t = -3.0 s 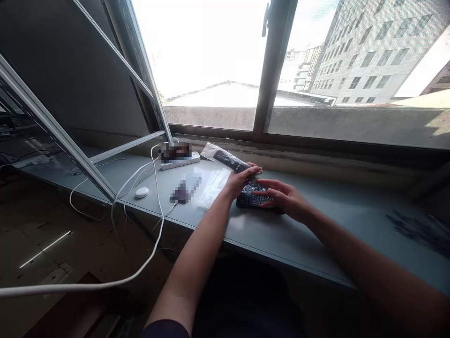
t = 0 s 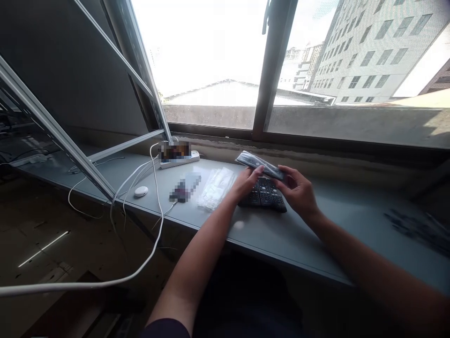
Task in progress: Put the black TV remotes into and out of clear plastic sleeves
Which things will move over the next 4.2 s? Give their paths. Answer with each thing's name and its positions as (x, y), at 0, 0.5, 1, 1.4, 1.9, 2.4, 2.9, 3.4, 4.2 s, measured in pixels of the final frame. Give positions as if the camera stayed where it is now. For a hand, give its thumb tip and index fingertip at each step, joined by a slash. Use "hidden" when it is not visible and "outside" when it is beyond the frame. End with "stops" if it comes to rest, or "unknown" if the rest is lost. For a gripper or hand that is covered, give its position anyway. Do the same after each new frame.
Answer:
black TV remote in a clear plastic sleeve: (262, 166) (254, 166) (269, 183) (286, 182) (292, 197) (291, 197) (290, 198) stops
left hand: (265, 167)/(266, 172) (250, 160)/(251, 165) (269, 172)/(264, 168) (264, 167)/(265, 170) (250, 174)/(250, 176) (255, 182)/(254, 180) (256, 183)/(258, 180) (233, 174)/(233, 174) (232, 177)/(229, 177)
right hand: (272, 181)/(277, 167) (266, 186)/(270, 172) (272, 179)/(270, 170) (283, 173)/(283, 166) (283, 187)/(288, 179) (285, 182)/(291, 184) (279, 186)/(280, 185) (278, 187)/(279, 187) (277, 187)/(278, 182)

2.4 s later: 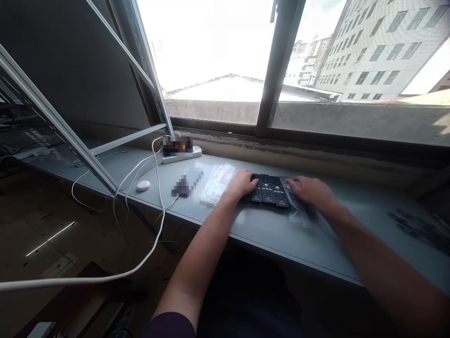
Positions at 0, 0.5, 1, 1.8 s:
left hand: (257, 179)/(256, 177) (259, 179)/(260, 177) (235, 170)/(234, 170) (233, 174)/(231, 173)
right hand: (287, 180)/(293, 181) (282, 183)/(282, 182) (281, 184)/(282, 184) (279, 184)/(280, 179)

